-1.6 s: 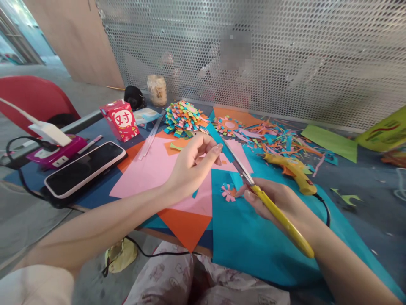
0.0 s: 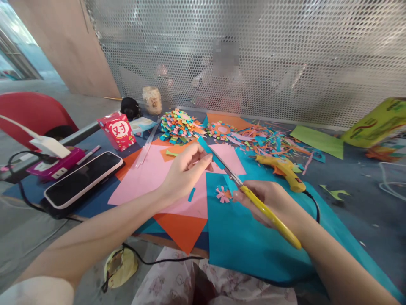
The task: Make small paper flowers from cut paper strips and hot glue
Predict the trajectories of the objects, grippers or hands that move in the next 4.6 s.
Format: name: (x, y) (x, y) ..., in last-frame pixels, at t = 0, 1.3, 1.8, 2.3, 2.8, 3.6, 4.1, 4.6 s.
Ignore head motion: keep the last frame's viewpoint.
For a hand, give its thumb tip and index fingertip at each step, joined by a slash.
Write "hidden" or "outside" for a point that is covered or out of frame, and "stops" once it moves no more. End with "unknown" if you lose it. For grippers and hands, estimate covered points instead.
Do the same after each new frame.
yellow-handled scissors: (246, 191) (243, 191) (242, 190) (258, 171) (271, 166) (248, 187) stops
long blue paper strip: (206, 147) (211, 152) (215, 154) (227, 178) (232, 180) (224, 149) (225, 154) (218, 160)
left hand: (211, 153)/(207, 165) (215, 156)/(213, 171) (223, 160)/(217, 175) (227, 189)/(225, 195) (234, 186)/(231, 191) (217, 161)/(220, 163) (215, 163)/(218, 167) (213, 163)/(217, 169)
right hand: (228, 192)/(243, 207) (224, 190)/(241, 206) (224, 186)/(237, 203) (229, 181)/(240, 173) (233, 178)/(245, 173) (228, 188)/(241, 189) (228, 191)/(240, 193) (229, 190)/(249, 198)

